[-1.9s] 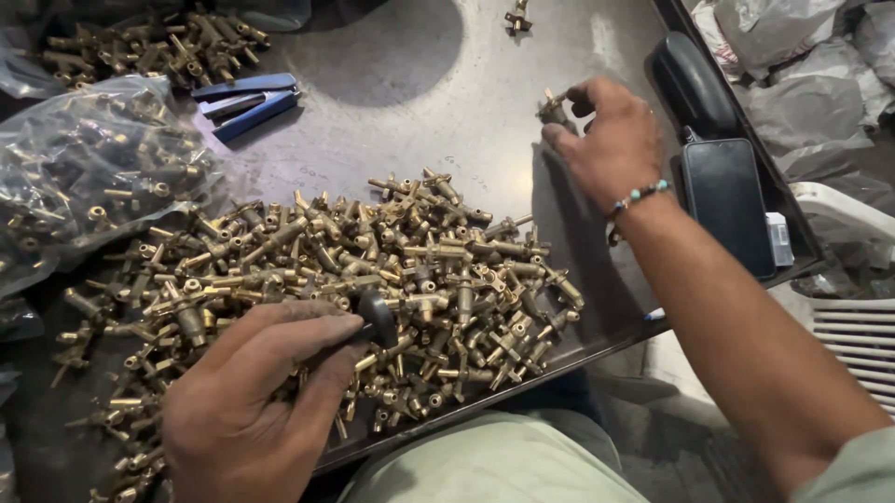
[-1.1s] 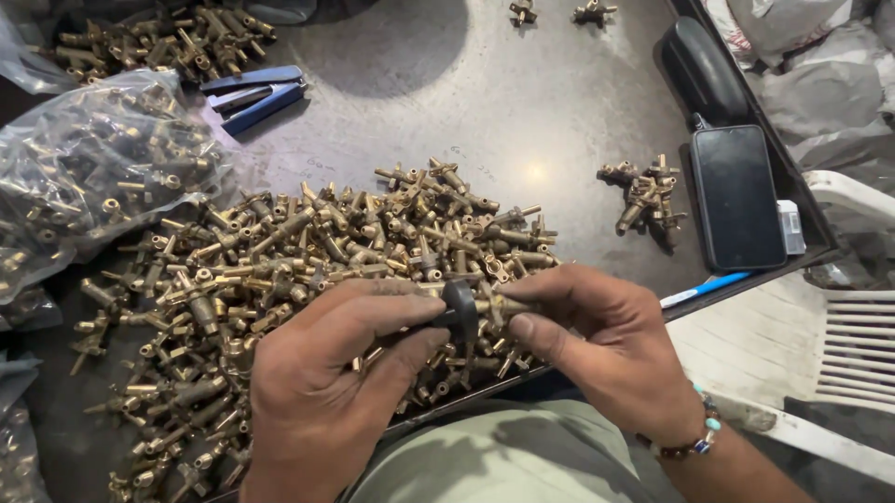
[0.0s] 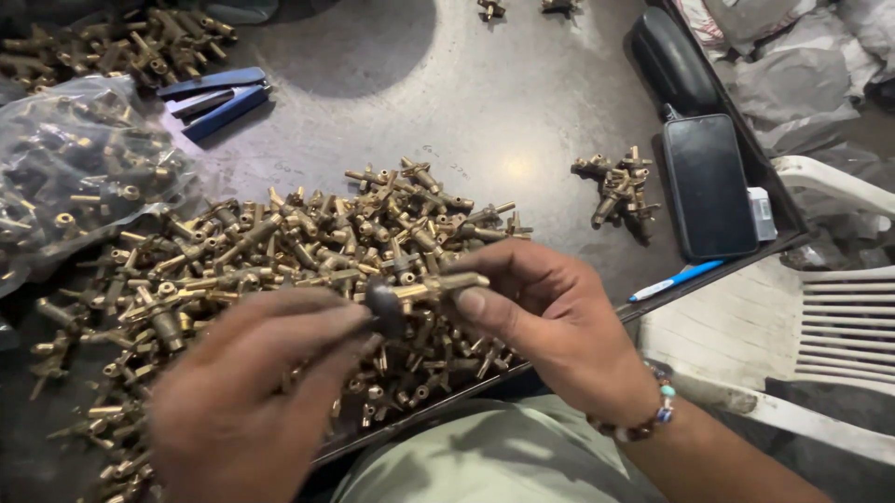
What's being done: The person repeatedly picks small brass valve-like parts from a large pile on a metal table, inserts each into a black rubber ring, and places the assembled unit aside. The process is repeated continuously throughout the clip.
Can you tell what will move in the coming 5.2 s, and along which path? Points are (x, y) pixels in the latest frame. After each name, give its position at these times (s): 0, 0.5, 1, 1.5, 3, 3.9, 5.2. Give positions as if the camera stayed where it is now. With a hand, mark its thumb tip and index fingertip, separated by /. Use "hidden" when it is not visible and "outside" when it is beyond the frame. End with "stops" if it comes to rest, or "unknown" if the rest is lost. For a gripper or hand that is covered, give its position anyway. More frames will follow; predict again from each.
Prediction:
black round rubber knob: (383, 309) (323, 309) (370, 320) (461, 332) (358, 297) (429, 328) (453, 342)
small brass valve: (607, 204) (595, 205) (594, 235) (495, 327) hidden hidden hidden
small brass valve: (640, 214) (640, 214) (640, 214) (640, 214) (640, 214) (616, 241) (481, 342)
left hand: (357, 339)/(347, 307) (306, 338)/(291, 307) (348, 355)/(339, 319) (436, 366)/(431, 331) (337, 328)/(324, 299) (405, 359)/(403, 327) (420, 367)/(423, 338)
right hand: (470, 305)/(453, 269) (613, 216)/(595, 192) (584, 242)/(593, 224) (529, 290)/(518, 307) (620, 224)/(651, 181) (618, 266)/(625, 243) (491, 333)/(479, 332)

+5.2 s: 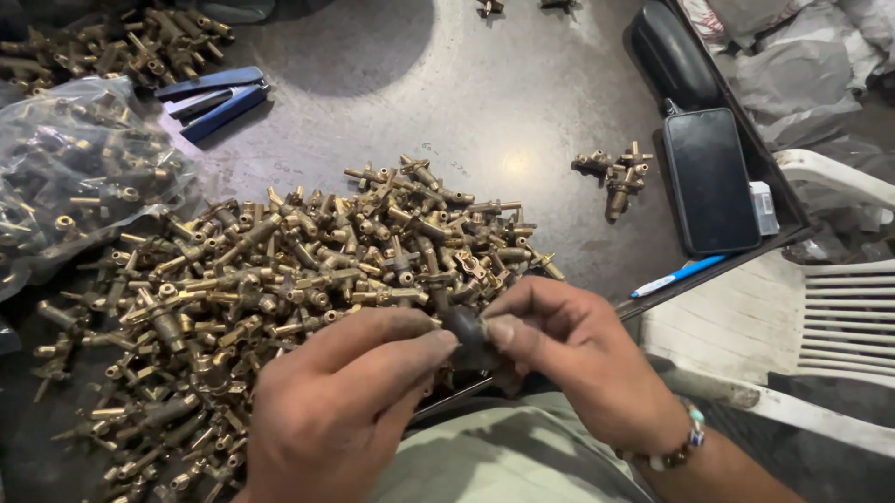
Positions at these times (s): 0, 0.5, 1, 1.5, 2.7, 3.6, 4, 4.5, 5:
black round rubber knob: (466, 337) (357, 289) (409, 311) (467, 327) (445, 323) (363, 313) (456, 323) (456, 348) (447, 362)
small brass valve: (618, 193) (625, 189) (595, 226) (502, 323) (481, 317) hidden hidden hidden hidden
small brass valve: (590, 163) (590, 163) (590, 163) (590, 163) (590, 163) (566, 209) (500, 310) (487, 339) (467, 361)
left hand: (432, 362)/(436, 333) (340, 318)/(325, 288) (389, 342)/(383, 307) (444, 359)/(443, 323) (417, 350)/(413, 321) (342, 344)/(321, 309) (428, 349)/(419, 314) (429, 374)/(422, 340) (417, 366)/(426, 347)
right hand: (501, 329)/(488, 328) (601, 207)/(641, 180) (602, 234)/(608, 218) (527, 333)/(520, 303) (484, 320)/(471, 311) (572, 212)/(571, 199) (521, 321)/(505, 293) (506, 355)/(496, 328) (489, 367)/(482, 350)

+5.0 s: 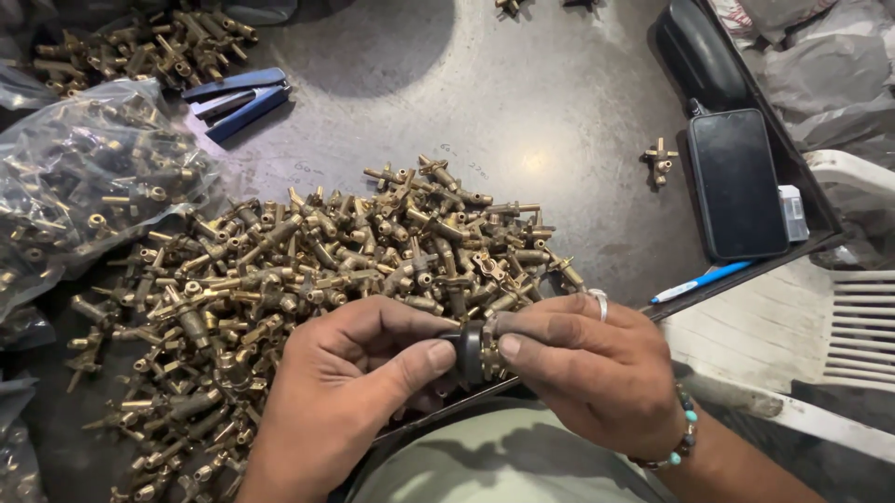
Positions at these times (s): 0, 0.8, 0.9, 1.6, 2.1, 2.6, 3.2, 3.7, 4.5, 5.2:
black round rubber knob: (470, 352) (411, 282) (394, 278) (417, 288) (487, 297) (485, 301) (475, 313) (452, 338) (444, 320) (314, 249)
small brass valve: (494, 349) (476, 267) (476, 267) hidden hidden hidden hidden hidden hidden hidden
small brass valve: (659, 161) (659, 161) (659, 161) (663, 146) (523, 296) (519, 291) (505, 309) (483, 334) (483, 311) hidden
left hand: (440, 355)/(448, 337) (395, 316)/(385, 283) (379, 311)/(366, 279) (400, 317)/(392, 284) (454, 330)/(455, 294) (455, 329)/(452, 294) (450, 342)/(449, 308) (420, 343)/(431, 315) (416, 350)/(412, 319) (303, 282)/(279, 251)
right hand: (512, 357)/(506, 341) (509, 296)/(508, 233) (525, 276)/(536, 196) (650, 164)/(673, 142) (549, 290)/(528, 282) (551, 283)/(526, 289) (525, 317)/(506, 308) (493, 356)/(493, 324) (493, 323)/(481, 327) (434, 311)/(438, 177)

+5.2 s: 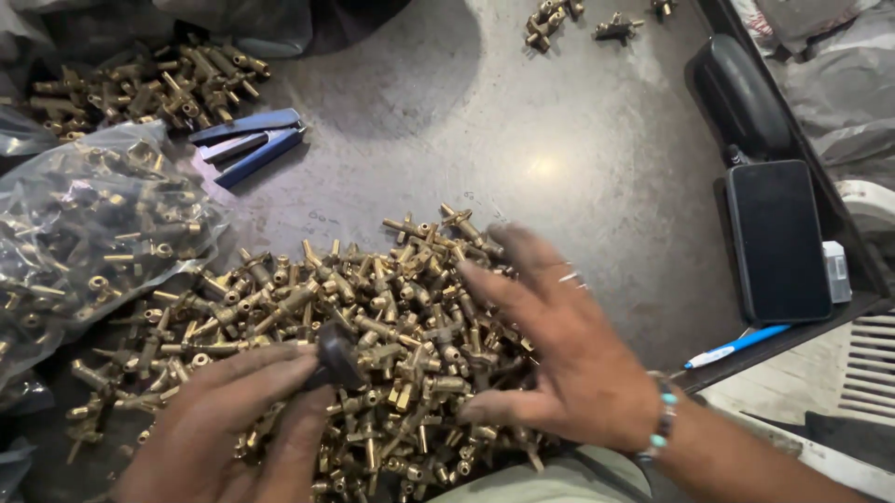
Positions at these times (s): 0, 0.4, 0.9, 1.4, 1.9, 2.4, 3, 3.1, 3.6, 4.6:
black round rubber knob: (337, 356) (402, 321) (407, 358) (408, 339) (404, 319) (410, 335) (440, 388) (456, 391) (533, 406) (512, 438)
small brass valve: hidden hidden hidden hidden hidden (622, 243) (631, 248) (626, 275) (561, 383) (548, 435)
small brass valve: hidden hidden hidden hidden (582, 66) (618, 201) stops
small brass valve: hidden hidden hidden hidden (600, 73) (655, 201) stops
left hand: (326, 392)/(301, 363) (390, 343)/(376, 323) (385, 391)/(385, 357) (396, 371)/(385, 344) (395, 353)/(382, 326) (398, 355)/(384, 338) (433, 412)/(417, 398) (442, 418)/(428, 403) (508, 432)/(502, 406) (482, 463)/(485, 426)
right hand: (461, 412)/(466, 269) (437, 375)/(438, 270) (550, 102)/(625, 14) (527, 29)/outside (552, 85)/(569, 49) (641, 259)/(659, 231) (630, 265)/(643, 258) (638, 283)/(644, 261) (597, 375)/(574, 372) (556, 454)/(554, 419)

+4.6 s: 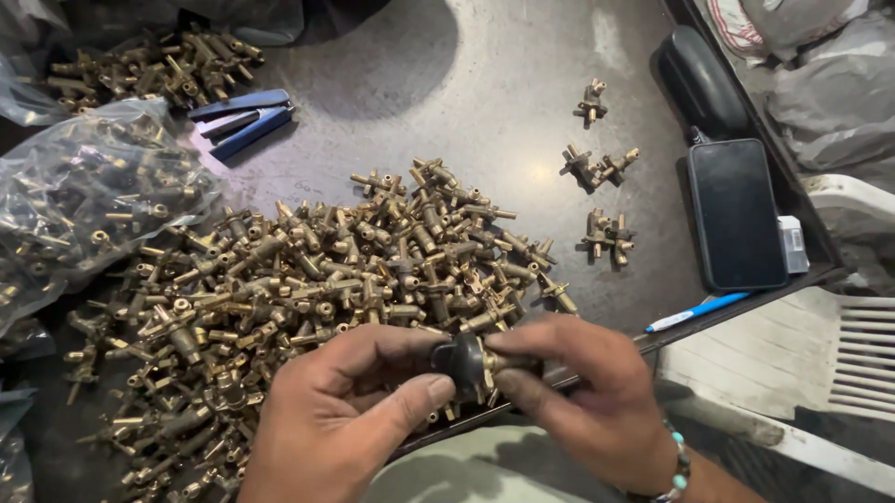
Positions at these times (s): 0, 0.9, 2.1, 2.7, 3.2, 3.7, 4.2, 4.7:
black round rubber knob: (463, 366) (367, 315) (469, 356) (461, 351) (373, 303) (419, 328) (457, 349) (449, 364)
small brass valve: (579, 166) (579, 168) (499, 352) (486, 330) hidden hidden hidden hidden
small brass valve: (597, 235) (597, 235) (597, 235) (597, 235) (597, 223) (537, 298) (496, 335) (475, 364)
left hand: (433, 387)/(439, 357) (346, 345)/(337, 314) (448, 380)/(441, 350) (436, 375)/(440, 350) (351, 341)/(354, 304) (401, 356)/(387, 320) (433, 379)/(425, 341) (420, 377)/(427, 352)
right hand: (505, 382)/(502, 349) (577, 179)/(595, 169) (511, 341)/(489, 347) (503, 322)/(503, 372) (575, 232)/(614, 221) (567, 276)/(553, 269) (519, 339)/(510, 319) (495, 377)/(500, 352)

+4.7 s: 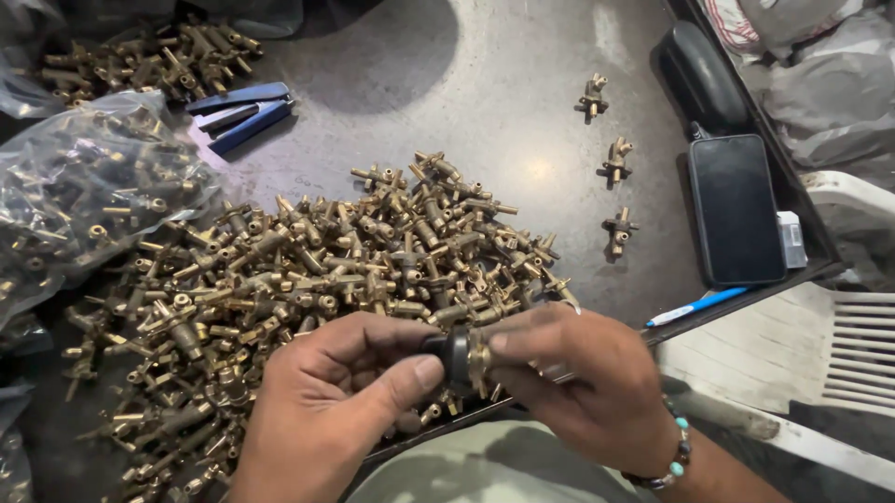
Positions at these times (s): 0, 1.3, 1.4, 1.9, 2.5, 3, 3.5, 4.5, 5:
black round rubber knob: (454, 358) (414, 321) (442, 328) (487, 329) (482, 345) (361, 301) (356, 300) (379, 316) (435, 328)
small brass valve: (620, 229) (604, 242) (565, 275) (517, 327) (507, 347) hidden hidden hidden hidden
small brass valve: (615, 161) (615, 161) (615, 161) (615, 161) (615, 161) (618, 177) (604, 171) (485, 315) (476, 326)
left hand: (425, 371)/(432, 346) (399, 355)/(387, 322) (423, 355)/(413, 324) (463, 357)/(460, 323) (457, 368)/(456, 337) (347, 335)/(338, 300) (338, 343)/(325, 300) (365, 337)/(354, 282) (406, 352)/(400, 314)
right hand: (500, 371)/(506, 345) (616, 252)/(606, 237) (593, 284)/(579, 264) (547, 322)/(523, 320) (515, 336)/(506, 341) (587, 187)/(600, 153) (611, 184)/(613, 167) (518, 311)/(504, 316) (510, 322)/(489, 319)

